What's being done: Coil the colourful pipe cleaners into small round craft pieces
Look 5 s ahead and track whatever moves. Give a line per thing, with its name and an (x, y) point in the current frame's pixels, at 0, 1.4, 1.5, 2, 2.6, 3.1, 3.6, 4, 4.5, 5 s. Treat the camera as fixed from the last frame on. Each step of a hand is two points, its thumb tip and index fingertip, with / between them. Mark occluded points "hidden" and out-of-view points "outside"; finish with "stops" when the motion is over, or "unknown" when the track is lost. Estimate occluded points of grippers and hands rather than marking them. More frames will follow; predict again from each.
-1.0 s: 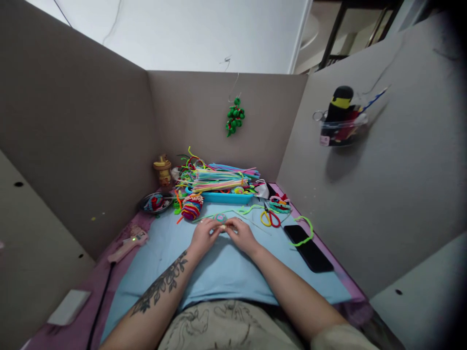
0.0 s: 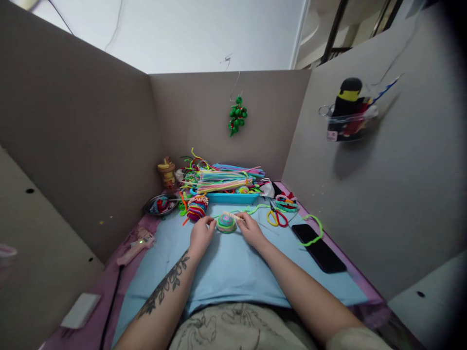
left hand: (216, 222)/(215, 222) (227, 223)/(228, 223) (228, 224)/(229, 224) (228, 227)/(230, 223) (227, 228)/(232, 224) (227, 227)/(231, 222) (229, 228)/(228, 217) (230, 231)/(230, 219) (229, 228)/(222, 215) (229, 228)/(222, 215)
right hand: (238, 220)/(235, 219) (231, 226)/(228, 223) (231, 225)/(229, 224) (233, 225)/(231, 225) (232, 226)/(230, 226) (232, 226)/(230, 226) (235, 223)/(233, 223) (234, 224)/(231, 225) (233, 224)/(232, 226) (231, 226)/(229, 227)

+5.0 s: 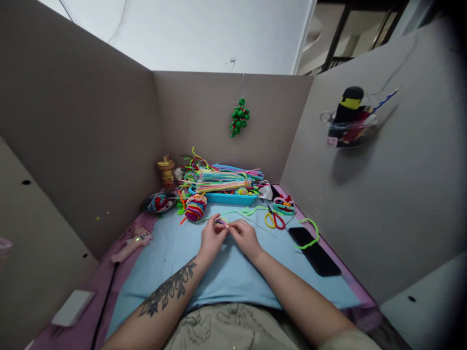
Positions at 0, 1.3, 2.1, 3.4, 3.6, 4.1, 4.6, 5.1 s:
left hand: (228, 229)/(221, 215) (228, 226)/(226, 223) (228, 226)/(225, 223) (221, 220)/(221, 218) (225, 225)/(221, 220) (222, 222)/(217, 212) (219, 221)/(215, 212) (217, 217)/(213, 214)

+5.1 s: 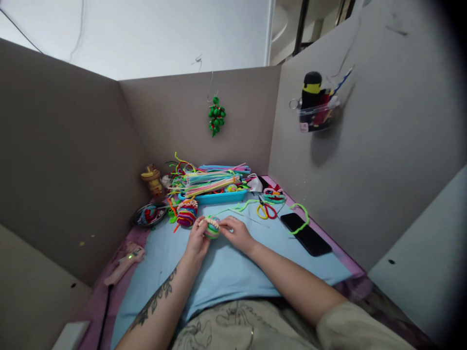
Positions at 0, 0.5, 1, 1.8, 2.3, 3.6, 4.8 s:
left hand: (207, 220)/(204, 217) (209, 220)/(208, 219) (211, 220)/(212, 219) (216, 224)/(207, 219) stops

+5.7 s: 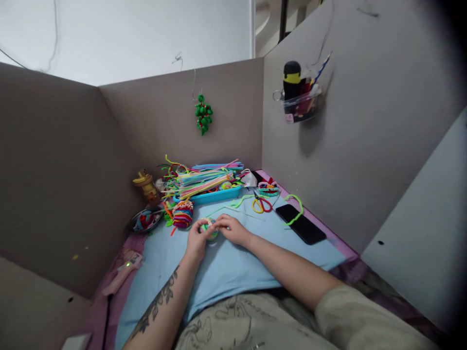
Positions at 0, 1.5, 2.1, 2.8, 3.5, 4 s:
left hand: (214, 227)/(208, 222) (205, 222)/(200, 221) (201, 220)/(197, 219) (204, 217)/(202, 216) (203, 222)/(200, 221) (203, 221)/(201, 220)
right hand: (219, 228)/(211, 229) (222, 227)/(219, 227) stops

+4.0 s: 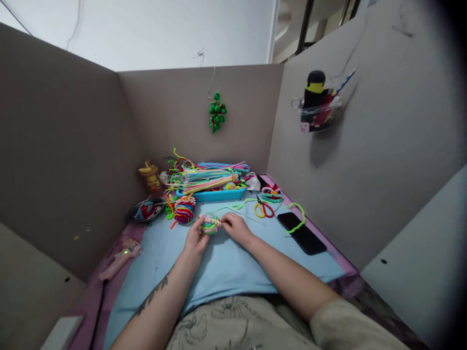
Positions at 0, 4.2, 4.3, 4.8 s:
right hand: (224, 224)/(221, 225) (212, 230)/(207, 224) (211, 223)/(206, 220) (216, 219)/(212, 219)

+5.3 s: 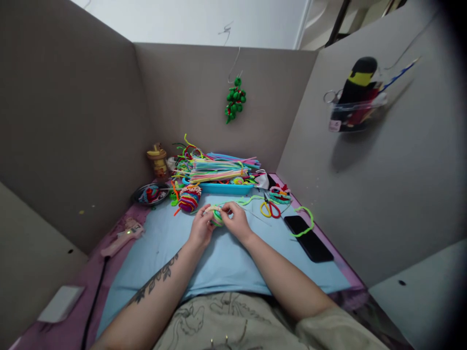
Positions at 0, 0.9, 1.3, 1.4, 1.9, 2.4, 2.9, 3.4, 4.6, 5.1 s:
right hand: (224, 212)/(222, 212) (222, 220)/(219, 221) (220, 223)/(219, 226) (220, 223)/(219, 226) (218, 219)/(213, 215) (218, 216)/(215, 210) (225, 216)/(216, 208) (220, 215)/(217, 213) (220, 211)/(220, 213) (223, 212)/(220, 210)

